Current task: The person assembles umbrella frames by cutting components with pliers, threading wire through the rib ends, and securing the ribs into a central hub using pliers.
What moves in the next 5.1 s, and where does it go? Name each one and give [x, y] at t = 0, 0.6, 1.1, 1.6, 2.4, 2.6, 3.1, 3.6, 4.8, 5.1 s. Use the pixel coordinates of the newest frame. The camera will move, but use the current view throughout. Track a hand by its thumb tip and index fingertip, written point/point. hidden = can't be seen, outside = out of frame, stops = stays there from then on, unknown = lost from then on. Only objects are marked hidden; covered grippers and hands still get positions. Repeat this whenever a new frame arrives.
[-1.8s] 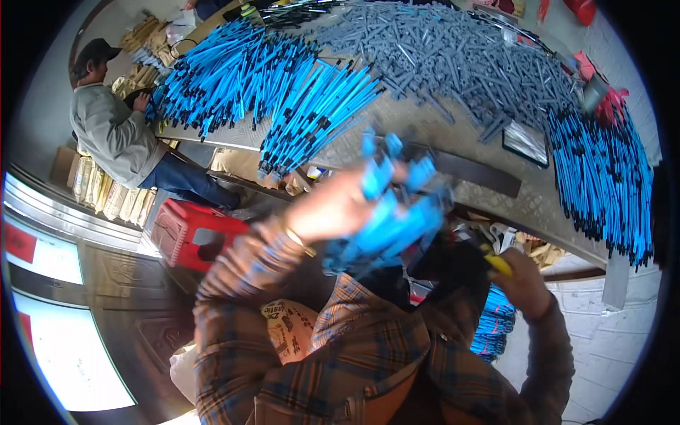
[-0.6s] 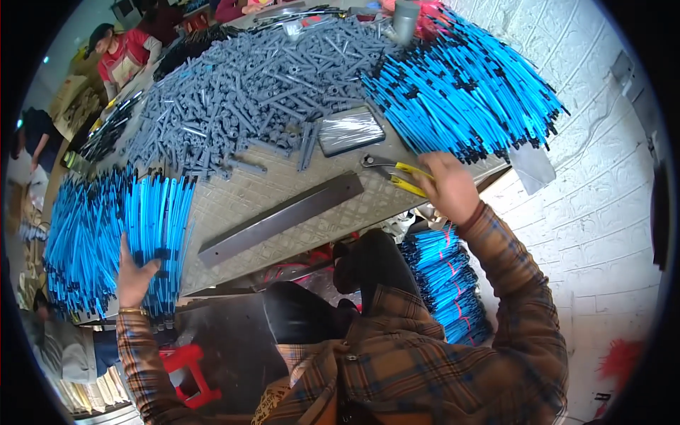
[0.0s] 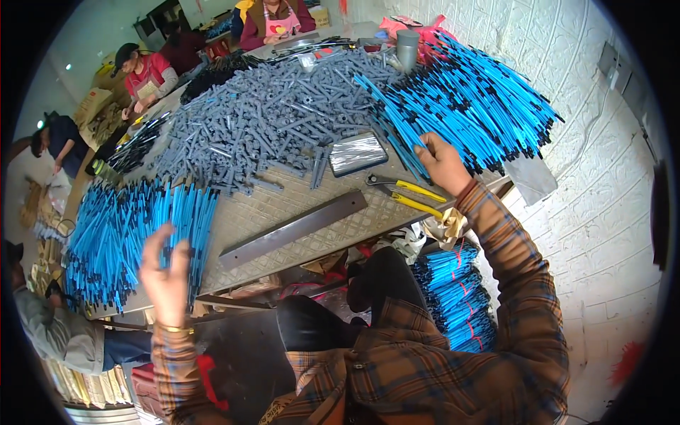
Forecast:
bunch of blue umbrella ribs: [395, 125] [309, 190] [340, 195] [322, 230] [297, 305] [280, 307] [247, 289] [277, 278] [266, 314] [256, 301]
left hand: [183, 247]/[167, 227] [236, 162]/[238, 161] [250, 175]/[270, 177] [246, 235]/[274, 227] [302, 321]/[317, 310] [290, 316]/[301, 303] [244, 276]/[242, 266] [237, 267]/[229, 267] [280, 315]/[289, 296] [258, 297]/[258, 269]
right hand: [416, 152]/[421, 148] [403, 204]/[392, 197] [414, 209]/[406, 199] [399, 231]/[398, 229] [429, 155]/[433, 151] [435, 142]/[441, 143] [356, 274]/[363, 268] [368, 293]/[361, 283] [412, 162]/[410, 158] [394, 217]/[390, 208]

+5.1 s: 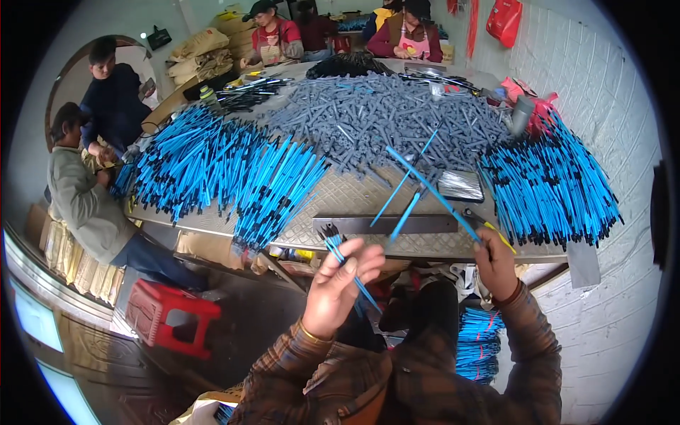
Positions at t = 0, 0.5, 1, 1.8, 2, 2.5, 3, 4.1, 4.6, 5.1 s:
bunch of blue umbrella ribs: [346, 266] [351, 261] [349, 275] [356, 281] [355, 285] [364, 296] [353, 266] [371, 288] [382, 277] [335, 276]
left hand: [351, 263]/[361, 240] [352, 255]/[343, 244] [348, 265]/[333, 256] [323, 276]/[322, 260] [324, 283]/[332, 269] [363, 311]/[371, 306] [368, 262]/[367, 251] [374, 304]/[386, 300] [388, 293]/[404, 285] [349, 271]/[355, 254]
right hand: [478, 247]/[478, 238] [429, 316]/[431, 310] [422, 328]/[421, 322] [428, 320]/[425, 300] [469, 260]/[469, 245] [504, 205]/[507, 206] [446, 291]/[447, 287] [517, 205]/[521, 203] [521, 190]/[524, 180] [450, 252]/[441, 235]

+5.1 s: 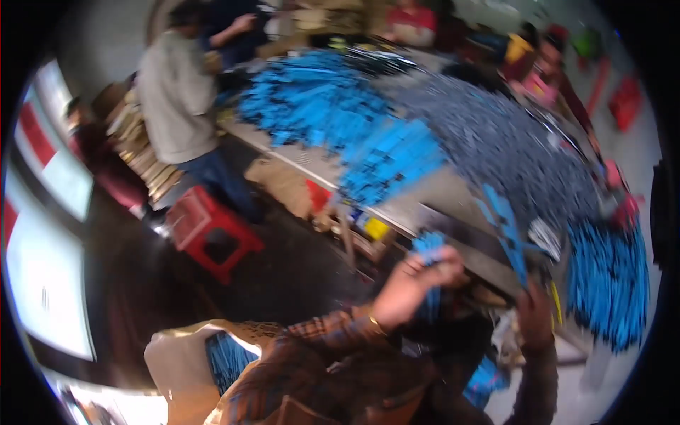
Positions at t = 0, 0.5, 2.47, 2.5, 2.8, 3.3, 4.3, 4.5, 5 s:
bunch of blue umbrella ribs: [429, 268] [442, 259] [448, 302] [448, 300] [433, 273] [461, 275] [444, 275] [447, 273] [460, 283]
left hand: [446, 269]/[456, 256] [454, 259]/[454, 248] [450, 314]/[462, 301] [450, 313]/[462, 300] [439, 277]/[449, 263] [464, 266]/[472, 252] [453, 269]/[453, 257] [450, 267]/[449, 256] [460, 275]/[465, 261]
right hand: [523, 294]/[524, 275] [482, 313]/[486, 294] [582, 281]/[584, 284] [582, 280]/[584, 284] [581, 293]/[570, 288] [508, 317]/[490, 317] [458, 349]/[461, 327] [468, 337]/[485, 315] [479, 339]/[488, 323]

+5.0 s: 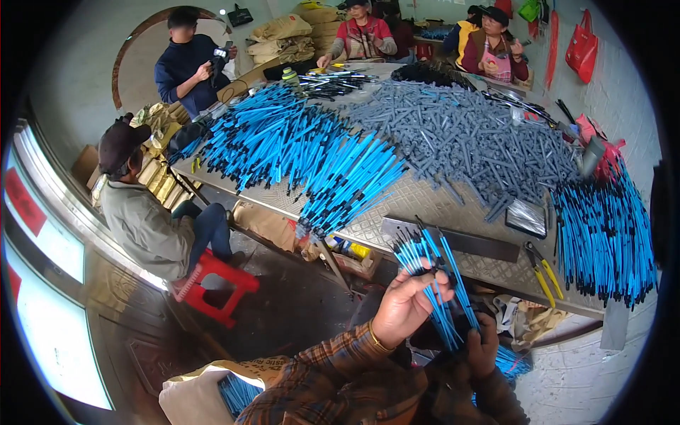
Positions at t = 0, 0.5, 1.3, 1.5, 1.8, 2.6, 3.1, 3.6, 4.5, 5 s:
bunch of blue umbrella ribs: [433, 283] [421, 283] [424, 296] [419, 294] [404, 289] [414, 284] [414, 283] [409, 293] [395, 308] [398, 308]
left hand: [426, 276]/[429, 261] [423, 285]/[436, 282] [426, 310]/[441, 300] [426, 308]/[440, 294] [412, 302]/[424, 280] [418, 289]/[425, 276] [411, 279]/[417, 270] [419, 299]/[429, 288] [387, 330]/[390, 319] [400, 333]/[410, 327]
right hand: [471, 331]/[478, 314] [515, 302]/[518, 288] [575, 243]/[578, 241] [574, 242]/[575, 245] [567, 227]/[562, 234] [478, 323]/[474, 328] [447, 327]/[438, 329] [456, 331]/[453, 318] [411, 332]/[420, 310] [418, 323]/[422, 311]

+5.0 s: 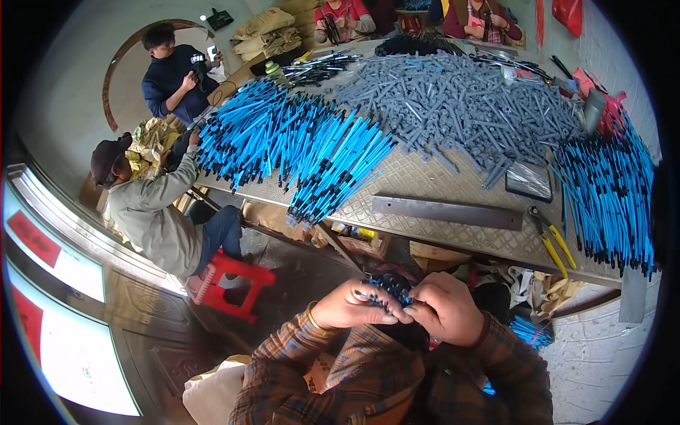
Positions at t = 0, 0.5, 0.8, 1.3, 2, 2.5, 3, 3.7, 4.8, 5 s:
bunch of blue umbrella ribs: [389, 294] [389, 300] [397, 301] [401, 305] [351, 306] [367, 312] [361, 319] [353, 339] [377, 311] [404, 263]
left hand: [391, 321]/[401, 315] [397, 327]/[405, 320] [401, 326]/[411, 319] [399, 332]/[409, 326] [378, 335]/[394, 345] [359, 309]/[384, 325] [378, 339]/[377, 329] [367, 344]/[376, 353] [354, 351]/[382, 342] [394, 295]/[415, 278]
right hand: [411, 309]/[416, 297] [414, 318]/[417, 302] [417, 313]/[419, 302] [425, 317]/[428, 297] [432, 316]/[428, 265] [418, 345]/[413, 279] [407, 341]/[402, 273] [404, 348]/[398, 292] [448, 272]/[402, 253] [471, 210]/[428, 202]

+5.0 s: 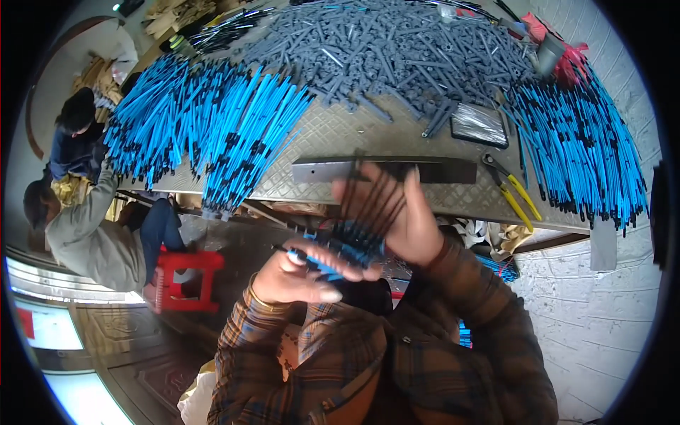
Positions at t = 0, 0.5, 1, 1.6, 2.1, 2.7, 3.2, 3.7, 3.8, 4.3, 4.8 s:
bunch of blue umbrella ribs: [340, 246] [359, 208] [382, 193] [364, 192] [361, 194] [363, 195] [364, 198] [364, 201] [365, 201] [368, 199] [366, 205]
thin metal wire: hidden hidden hidden [479, 107] [385, 176] [377, 181] [375, 188] [372, 193] [373, 193] [368, 191] [352, 194]
left hand: [335, 292]/[357, 267] [369, 254]/[385, 228] [392, 222]/[403, 208] [380, 208]/[390, 195] [374, 211]/[382, 195] [376, 213]/[383, 198] [379, 215]/[386, 200] [379, 220]/[387, 202] [381, 221]/[389, 204] [383, 225]/[395, 207] [387, 228]/[396, 212]
right hand: [415, 168]/[359, 162] [489, 123]/[490, 120] [486, 137]/[487, 130] [462, 133]/[461, 128] [424, 189]/[413, 173] [417, 195]/[402, 178] [416, 198]/[399, 182] [415, 198]/[397, 184] [415, 198]/[397, 186] [397, 195]/[391, 184] [384, 206]/[376, 191]

